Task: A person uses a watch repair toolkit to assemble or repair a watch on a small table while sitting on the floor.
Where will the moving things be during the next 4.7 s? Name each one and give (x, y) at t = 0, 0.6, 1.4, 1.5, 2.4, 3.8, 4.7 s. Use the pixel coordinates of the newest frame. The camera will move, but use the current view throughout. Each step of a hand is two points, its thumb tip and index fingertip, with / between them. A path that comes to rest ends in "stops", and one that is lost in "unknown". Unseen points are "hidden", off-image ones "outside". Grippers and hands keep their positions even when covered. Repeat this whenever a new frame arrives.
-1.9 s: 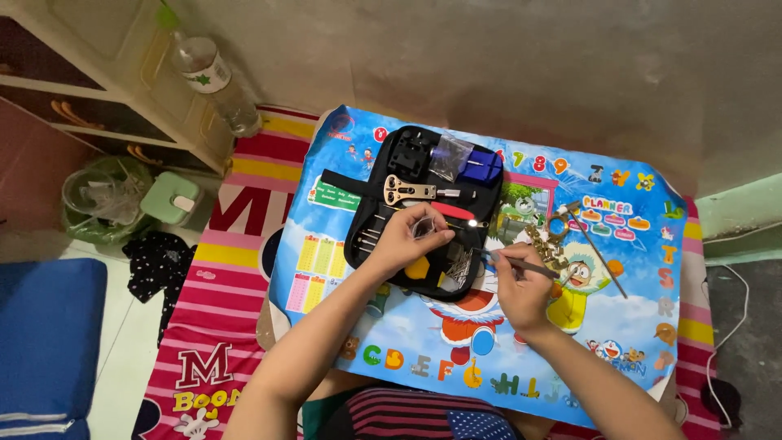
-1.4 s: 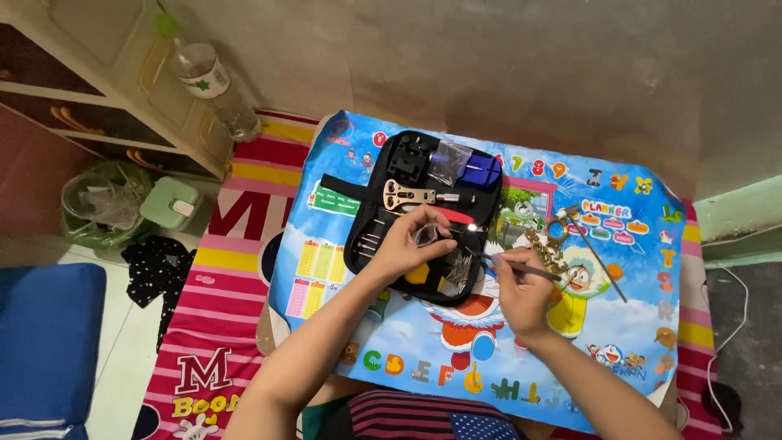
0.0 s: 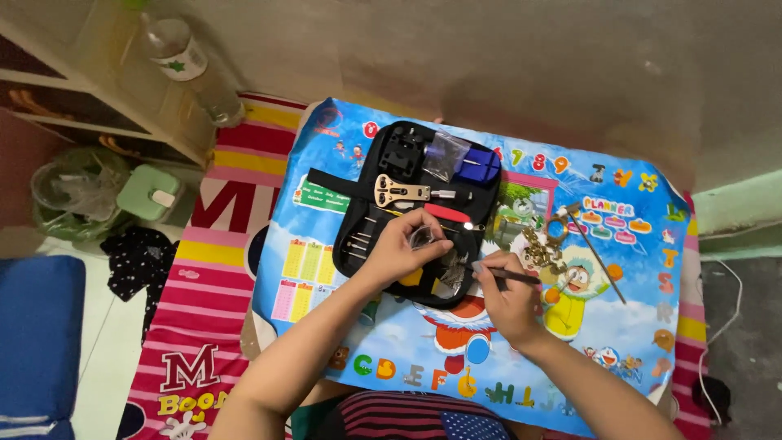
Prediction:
metal tweezers: (505, 274) (505, 271) (501, 280) (502, 280) (495, 288) (484, 257) (510, 246)
right hand: (478, 262)/(480, 269) (488, 264)/(488, 269) (473, 271)/(475, 273) (469, 275)/(471, 278) (467, 280)/(464, 284) (455, 254)/(459, 257) (479, 241)/(480, 256)

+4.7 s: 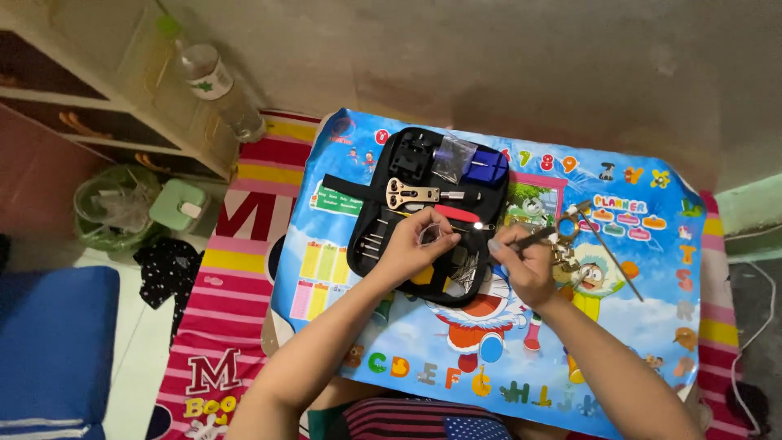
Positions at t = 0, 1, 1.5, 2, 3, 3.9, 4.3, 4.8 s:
small clear round container: (429, 235) (431, 233) (430, 233) (431, 231) (435, 230) (445, 240) (442, 239) (430, 230)
metal tweezers: (523, 243) (510, 251) (504, 257) (515, 250) (504, 257) (509, 238) (501, 241) (519, 235)
right hand: (493, 239)/(494, 254) (484, 242)/(483, 256) (480, 246)/(479, 258) (491, 241)/(489, 256) (476, 244)/(480, 255) (500, 231)/(498, 235) (485, 239)/(488, 240) (490, 230)/(493, 241)

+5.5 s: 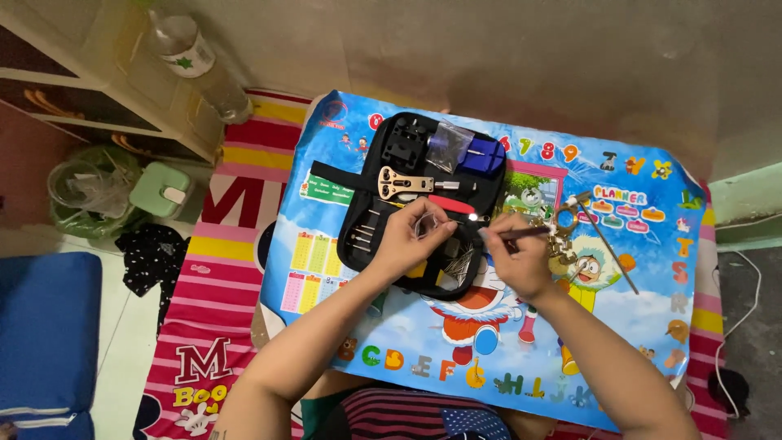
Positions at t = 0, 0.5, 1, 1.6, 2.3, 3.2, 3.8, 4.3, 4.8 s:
small clear round container: (425, 226) (426, 227) (427, 228) (427, 229) (426, 228) (440, 239) (420, 224) (424, 228) (431, 237)
metal tweezers: (516, 233) (492, 237) (512, 227) (496, 233) (494, 247) (495, 240) (490, 224) (482, 228) (509, 228)
left hand: (453, 227)/(447, 223) (453, 232)/(446, 225) (451, 236)/(444, 229) (454, 236)/(448, 228) (452, 237)/(446, 228) (462, 249)/(456, 238) (448, 230)/(442, 225) (450, 233)/(443, 227) (456, 249)/(451, 242)
right hand: (484, 229)/(487, 239) (472, 247)/(477, 249) (483, 235)/(483, 242) (478, 247)/(480, 248) (474, 256)/(473, 259) (463, 238)/(463, 239) (475, 237)/(474, 238) (469, 241)/(471, 242) (472, 231)/(474, 236)

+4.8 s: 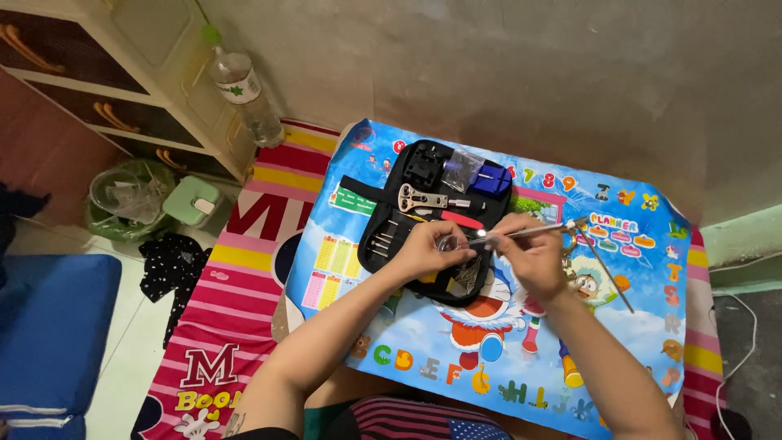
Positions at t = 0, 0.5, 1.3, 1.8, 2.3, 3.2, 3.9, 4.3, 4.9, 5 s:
small clear round container: (446, 243) (442, 238) (431, 232) (437, 237) (449, 248) stops
metal tweezers: (518, 233) (529, 226) (488, 246) (513, 229) (502, 230) (496, 235) (519, 234) (505, 233) stops
left hand: (468, 255)/(464, 248) (468, 251)/(462, 243) (461, 237)/(456, 234) (461, 244)/(458, 237) (468, 262)/(461, 254) (468, 250)/(460, 243) stops
right hand: (485, 236)/(487, 240) (495, 223)/(497, 225) (476, 262)/(480, 264) (489, 244)/(493, 247) (476, 233)/(478, 235) (483, 247)/(486, 246) (488, 234)/(489, 235) (495, 243)/(494, 245) (488, 243)/(492, 243) (488, 242)/(492, 241)

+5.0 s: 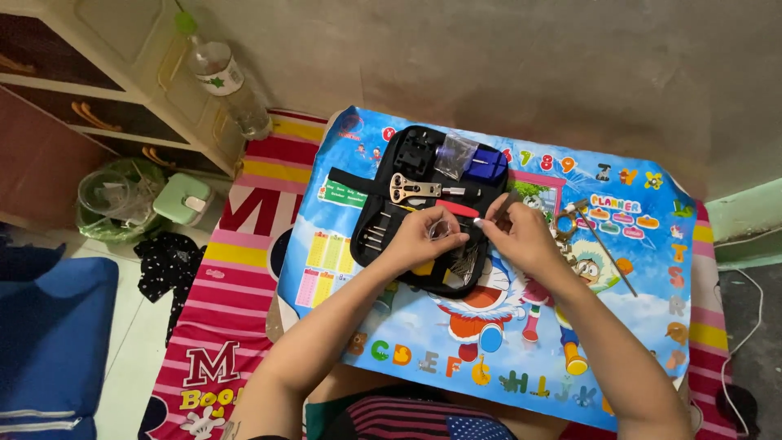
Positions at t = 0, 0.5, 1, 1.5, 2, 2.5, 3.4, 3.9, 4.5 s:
metal tweezers: (496, 216) (494, 223) (496, 223) (530, 208) (525, 198) (496, 223) (515, 208) (497, 225) (491, 226)
right hand: (484, 226)/(488, 224) (486, 237)/(483, 233) (486, 238)/(484, 236) (493, 217)/(501, 214) (499, 208)/(504, 205) (484, 231)/(481, 233) (493, 221)/(495, 215) (487, 237)/(482, 238) (479, 238)/(477, 237)

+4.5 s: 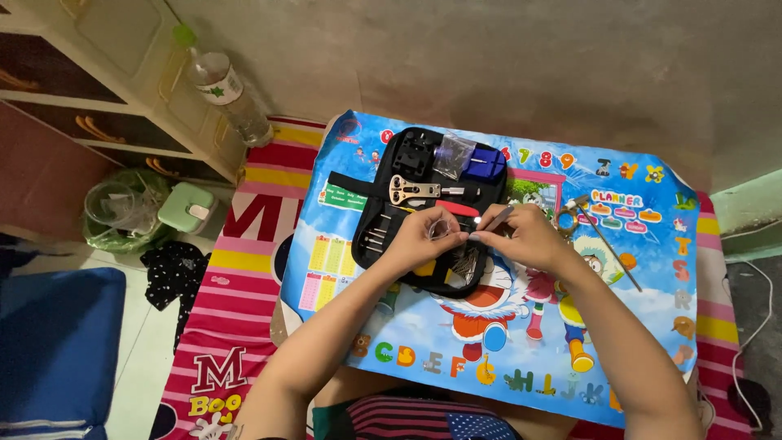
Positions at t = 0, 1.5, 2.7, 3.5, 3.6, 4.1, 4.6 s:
metal tweezers: (492, 224) (492, 224) (508, 212) (501, 221) stops
right hand: (481, 235)/(479, 235) (483, 236)/(480, 236) (482, 222)/(484, 219) (491, 233)/(488, 236) (492, 233)/(489, 236) (483, 235)/(482, 238) (476, 224)/(479, 220)

